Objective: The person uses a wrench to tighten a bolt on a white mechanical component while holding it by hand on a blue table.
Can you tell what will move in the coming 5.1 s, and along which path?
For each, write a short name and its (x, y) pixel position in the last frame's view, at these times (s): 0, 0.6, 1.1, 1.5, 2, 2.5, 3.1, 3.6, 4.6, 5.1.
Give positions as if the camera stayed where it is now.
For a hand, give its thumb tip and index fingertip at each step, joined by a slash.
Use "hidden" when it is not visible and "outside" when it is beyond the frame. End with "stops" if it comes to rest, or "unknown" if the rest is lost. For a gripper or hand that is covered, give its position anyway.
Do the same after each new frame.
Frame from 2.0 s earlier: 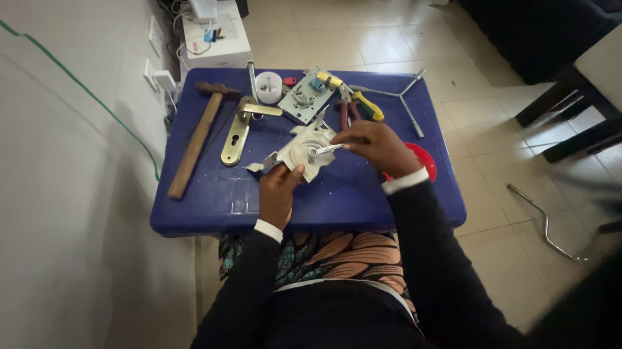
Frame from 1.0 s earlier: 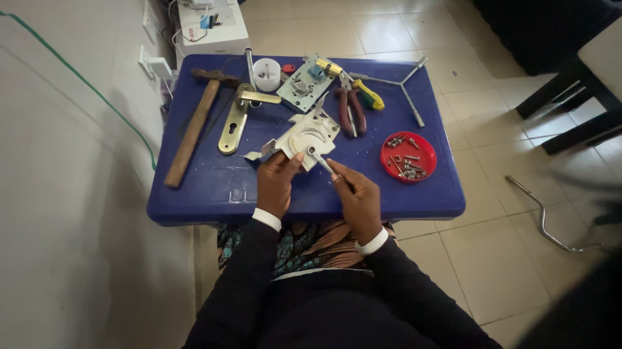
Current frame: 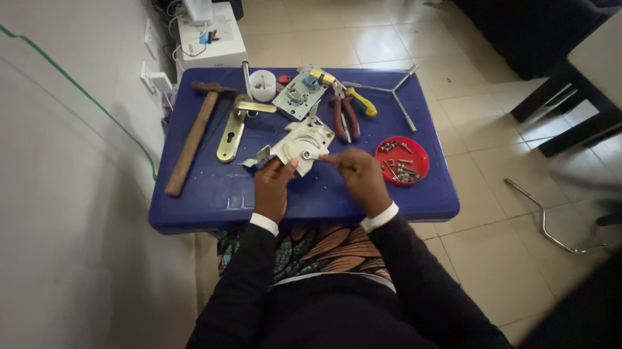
small silver wrench: (325, 158) (322, 146) (322, 164) (318, 169) (321, 166) (322, 148) (325, 163) (322, 167) (325, 155) (321, 145)
right hand: (341, 167)/(324, 155) (335, 148)/(321, 140) (333, 174)/(324, 158) (327, 181)/(319, 162) (332, 177)/(321, 161) (338, 151)/(323, 142) (335, 173)/(328, 157) (331, 178)/(324, 161) (333, 159)/(326, 148) (332, 146)/(326, 136)

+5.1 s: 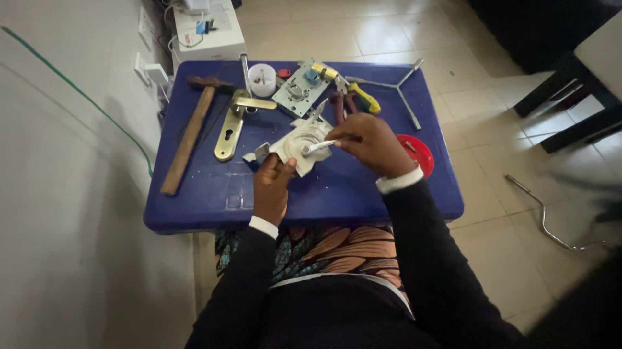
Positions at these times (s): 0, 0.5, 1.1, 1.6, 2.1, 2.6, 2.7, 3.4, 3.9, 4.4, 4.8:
small silver wrench: (325, 144) (333, 159) (330, 163) (325, 141) (342, 144) (327, 171) (327, 171) (323, 176) (318, 179) stops
right hand: (336, 145)/(330, 135) (345, 166)/(341, 156) (337, 172)/(335, 161) (337, 138)/(327, 131) (351, 155)/(347, 148) (337, 184)/(330, 167) (338, 184)/(329, 167) (328, 191)/(324, 170) (318, 197)/(319, 170) (312, 199)/(315, 164) (315, 198)/(316, 162)

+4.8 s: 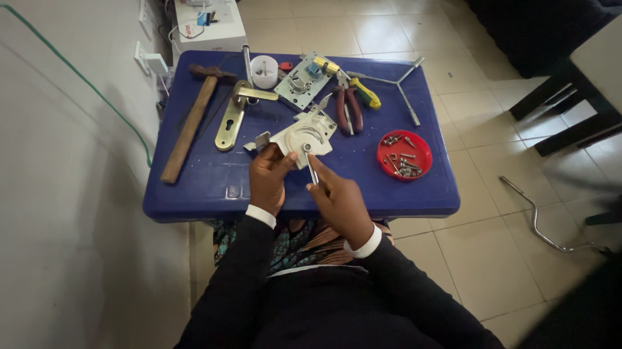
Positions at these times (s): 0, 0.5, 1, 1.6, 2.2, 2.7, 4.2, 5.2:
small silver wrench: (312, 169) (324, 158) (320, 142) (320, 162) (317, 163) (312, 163) (330, 154) (316, 162)
right hand: (310, 188)/(312, 152) (333, 169)/(315, 149) (338, 145)/(316, 135) (322, 176)/(314, 149) (319, 181)/(312, 150) (314, 182)/(309, 151) (332, 168)/(324, 145) (319, 174)/(311, 151)

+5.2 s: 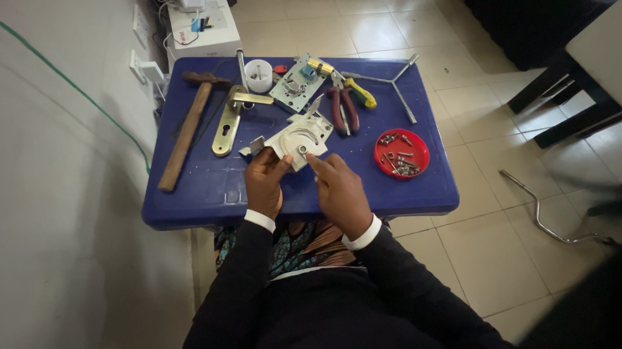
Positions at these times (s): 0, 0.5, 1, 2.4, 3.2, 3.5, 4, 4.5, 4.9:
small silver wrench: (314, 165) (317, 157) (316, 143) (319, 159) (323, 148) (319, 162) (317, 166) (318, 160) (317, 145)
right hand: (317, 177)/(308, 154) (331, 166)/(309, 150) (328, 134)/(308, 138) (334, 169)/(312, 156) (334, 159)/(322, 142) (324, 179)/(313, 153) (324, 183)/(311, 156) (336, 170)/(314, 156) (328, 140)/(311, 140)

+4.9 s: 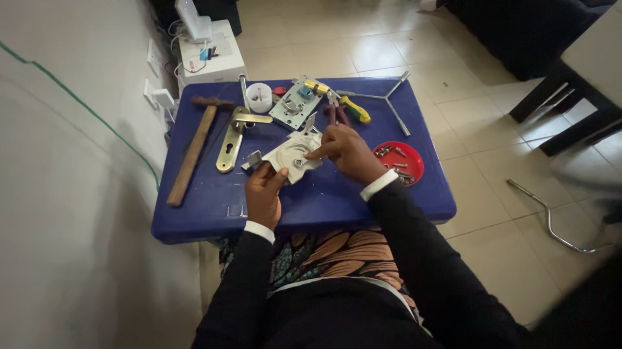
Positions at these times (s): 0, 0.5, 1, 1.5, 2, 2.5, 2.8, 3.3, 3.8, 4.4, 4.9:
small silver wrench: (313, 159) (316, 164) (313, 177) (309, 179) (314, 173) (316, 157) (325, 168) (319, 173) (316, 176) (315, 180) (310, 184)
right hand: (324, 154)/(307, 154) (326, 164)/(310, 156) (323, 192)/(309, 168) (315, 193)/(304, 169) (330, 183)/(307, 167) (331, 158)/(312, 151) (334, 178)/(322, 163) (326, 184)/(317, 166) (323, 187)/(313, 169) (321, 191)/(312, 173) (315, 194)/(307, 175)

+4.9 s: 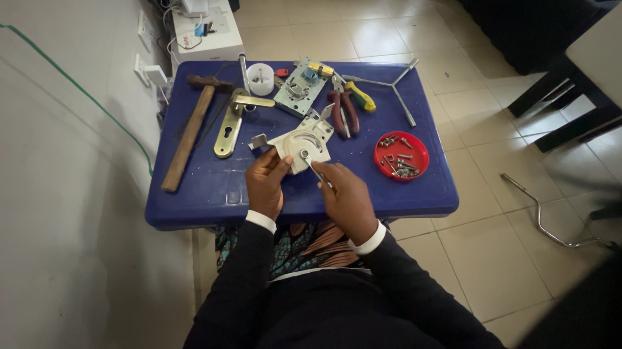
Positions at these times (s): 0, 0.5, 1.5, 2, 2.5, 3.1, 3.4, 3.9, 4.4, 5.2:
small silver wrench: (316, 172) (320, 155) (319, 168) (321, 160) (319, 145) (322, 164) (321, 166) (321, 149) (323, 146) (321, 168)
right hand: (320, 183)/(313, 162) (341, 156)/(317, 149) (326, 183)/(314, 159) (340, 170)/(315, 158) (332, 136)/(311, 137) (329, 178)/(318, 156) (327, 180)/(318, 159) (331, 142)/(314, 141) (334, 160)/(322, 140) (325, 179)/(315, 154)

